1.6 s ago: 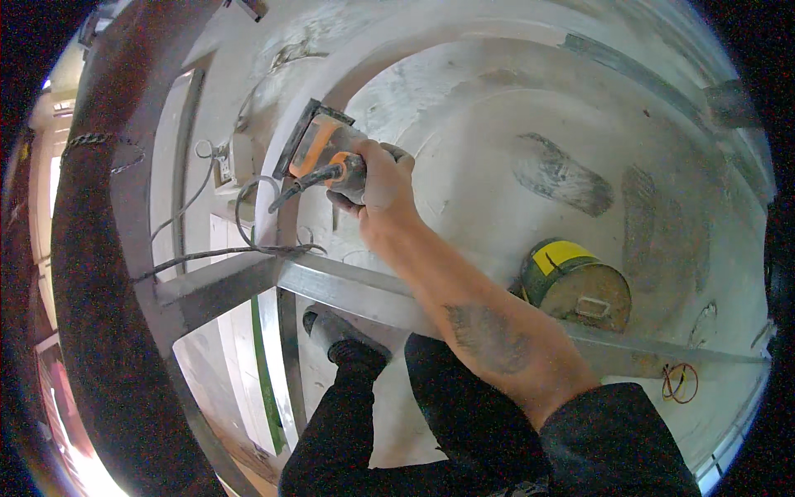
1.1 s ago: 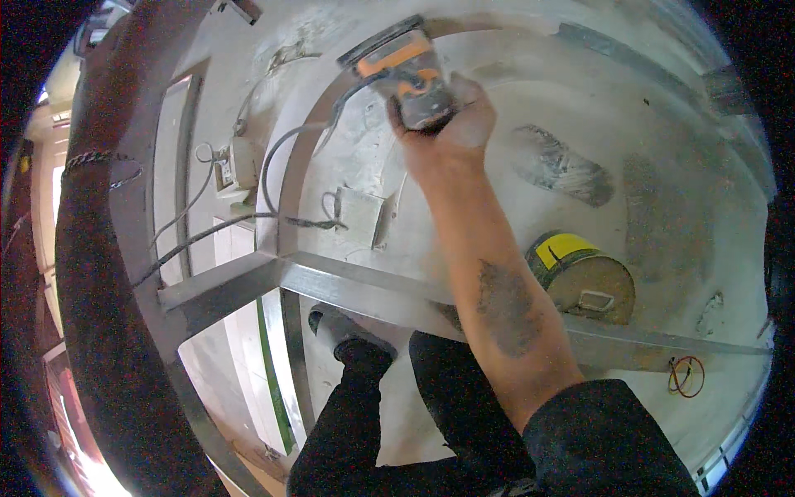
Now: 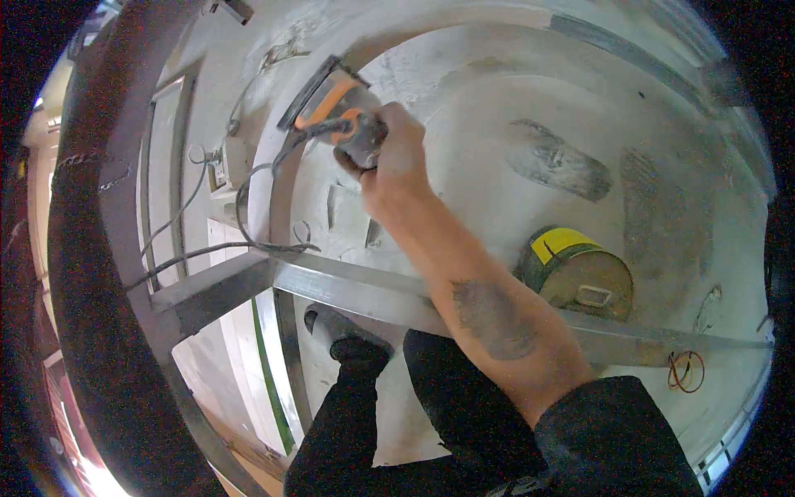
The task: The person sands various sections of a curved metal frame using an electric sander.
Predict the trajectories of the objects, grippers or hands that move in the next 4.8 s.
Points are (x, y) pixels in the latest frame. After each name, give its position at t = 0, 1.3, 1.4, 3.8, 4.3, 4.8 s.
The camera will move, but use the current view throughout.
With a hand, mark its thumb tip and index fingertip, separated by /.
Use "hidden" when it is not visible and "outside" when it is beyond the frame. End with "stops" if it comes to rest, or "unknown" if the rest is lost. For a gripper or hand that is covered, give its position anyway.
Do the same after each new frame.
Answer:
orange and grey electric sander: (338, 112) (325, 108) (311, 112) hidden (411, 54) (511, 40)
right hand: (382, 104)/(370, 107) (339, 104)/(369, 115) (327, 109)/(358, 116) (487, 28)/(459, 21) (429, 56)/(453, 71) (496, 45)/(531, 70)

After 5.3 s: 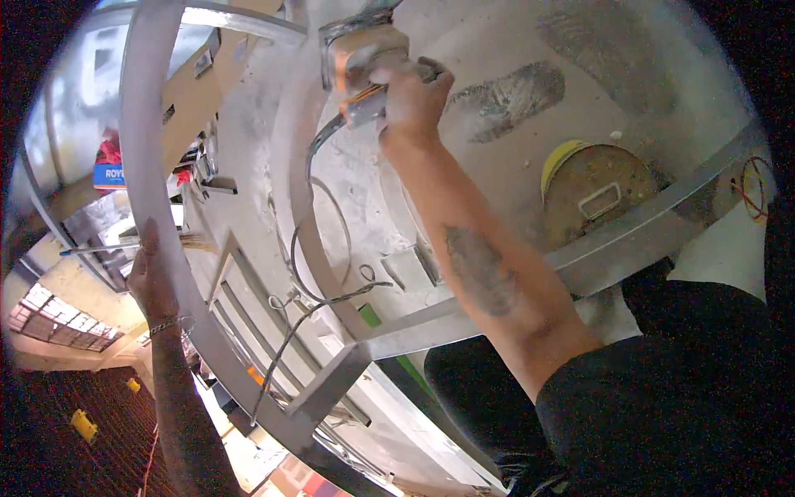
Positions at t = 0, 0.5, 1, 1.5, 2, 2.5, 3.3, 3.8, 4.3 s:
orange and grey electric sander: (369, 65) (431, 7) (380, 55) (394, 42) (367, 60) (337, 100) (339, 112) (364, 79) (363, 81)
right hand: (381, 67)/(422, 60) outside/(500, 7) (392, 57)/(418, 61) (410, 37)/(444, 48) (383, 59)/(428, 67) (347, 102)/(390, 99) (346, 119)/(385, 107) (363, 91)/(410, 74) (370, 91)/(412, 80)

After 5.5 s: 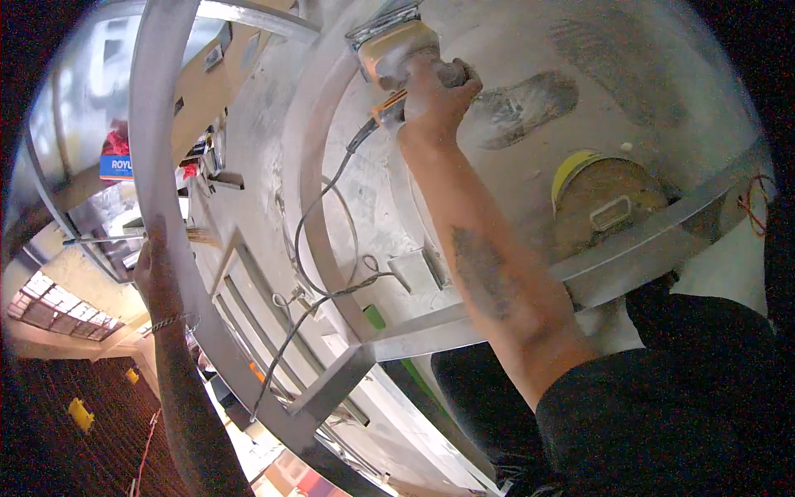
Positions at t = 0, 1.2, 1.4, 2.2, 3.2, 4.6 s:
orange and grey electric sander: (400, 57) (401, 80) (401, 80) (390, 84) (395, 76) (396, 73)
right hand: (414, 58)/(453, 62) (413, 66)/(447, 86) (412, 68)/(449, 90) (400, 79)/(436, 94) (405, 73)/(444, 89) (404, 74)/(445, 86)

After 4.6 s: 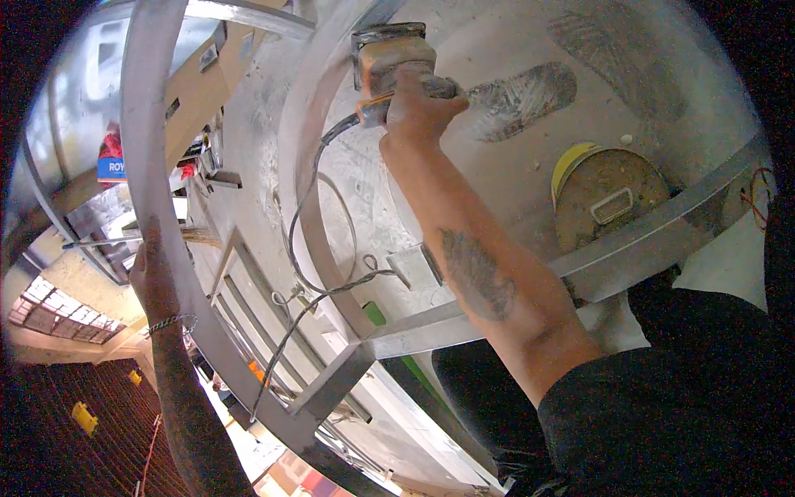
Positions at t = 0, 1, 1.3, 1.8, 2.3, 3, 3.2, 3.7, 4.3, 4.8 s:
orange and grey electric sander: (394, 68) (393, 68) (393, 67) (389, 68) (384, 70) (380, 80) (388, 73) (398, 65) stops

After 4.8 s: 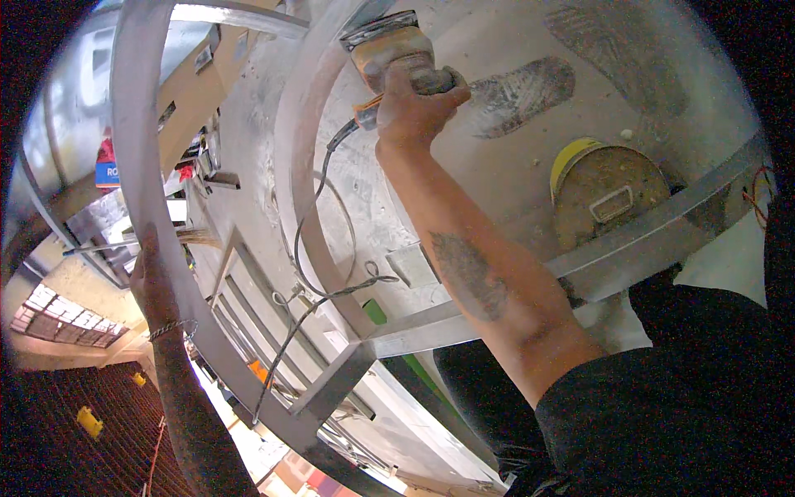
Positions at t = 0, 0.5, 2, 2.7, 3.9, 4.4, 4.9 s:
orange and grey electric sander: (391, 61) (388, 54) (358, 83) (356, 82) (339, 87) (336, 77) (335, 80)
right hand: (397, 64)/(449, 68) (389, 61)/(448, 59) (362, 89)/(413, 80) (359, 90)/(410, 81) (346, 111)/(358, 82) (350, 98)/(364, 74) (345, 96)/(360, 71)

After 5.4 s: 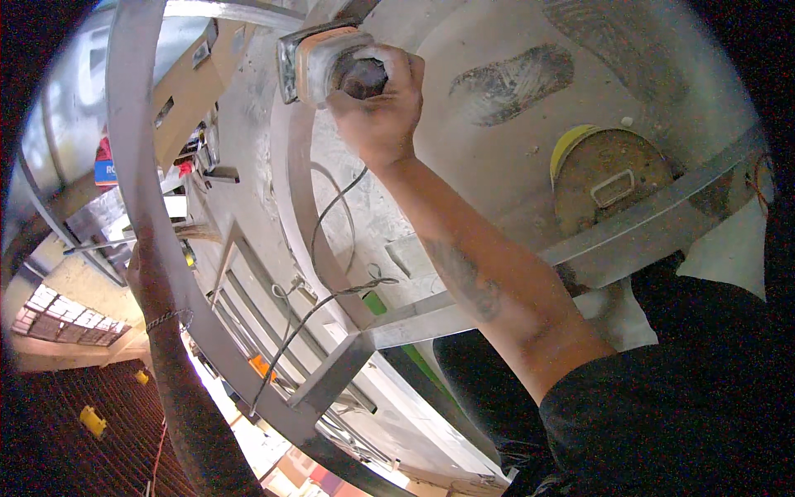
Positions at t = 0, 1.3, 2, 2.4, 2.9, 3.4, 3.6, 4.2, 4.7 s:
right hand: (345, 84)/(363, 56) (348, 84)/(384, 54) (348, 85)/(384, 59) (354, 84)/(388, 60) (346, 83)/(380, 55) (348, 83)/(384, 54) (349, 80)/(385, 52) (336, 87)/(359, 57) (337, 87)/(357, 59)

